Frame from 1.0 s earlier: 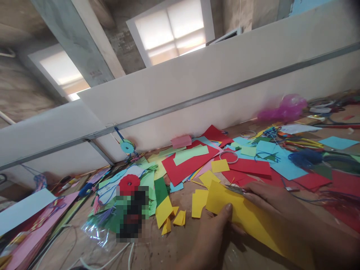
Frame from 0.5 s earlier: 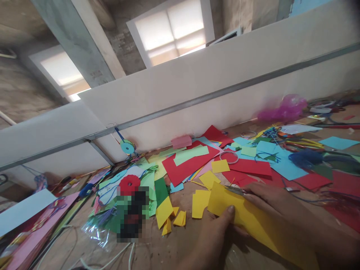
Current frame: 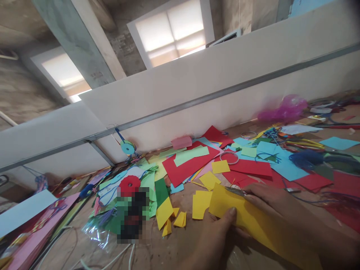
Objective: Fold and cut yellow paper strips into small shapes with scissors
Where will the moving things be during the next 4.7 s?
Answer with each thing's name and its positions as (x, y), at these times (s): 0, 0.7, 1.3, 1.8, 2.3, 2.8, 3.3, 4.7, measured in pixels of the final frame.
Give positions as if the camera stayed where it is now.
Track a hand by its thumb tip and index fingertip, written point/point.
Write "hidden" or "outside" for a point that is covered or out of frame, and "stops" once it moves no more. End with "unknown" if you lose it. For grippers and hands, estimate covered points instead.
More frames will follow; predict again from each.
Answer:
long yellow paper strip: (260, 224) (262, 225) (262, 225) (263, 225) (264, 226) (265, 226) (266, 227) (267, 228)
left hand: (235, 208)/(238, 207) (236, 209)/(236, 205) (236, 210)/(236, 207) (238, 211)/(238, 208) (238, 211)/(239, 211) (239, 212)/(239, 208) (240, 212)/(244, 212) (243, 216)/(243, 208)

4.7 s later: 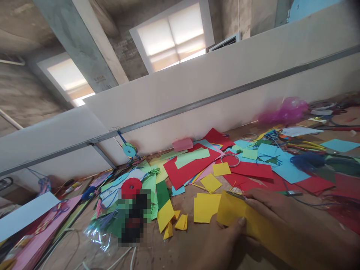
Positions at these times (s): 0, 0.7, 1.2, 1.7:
long yellow paper strip: (268, 231) (269, 232) (270, 232) (237, 205)
left hand: (244, 219)/(244, 211) (246, 220)/(244, 212) (246, 219)/(244, 214) (215, 193)/(214, 191)
right hand: (250, 200)/(243, 209) (250, 210)/(244, 213) (249, 197)/(244, 210) unknown

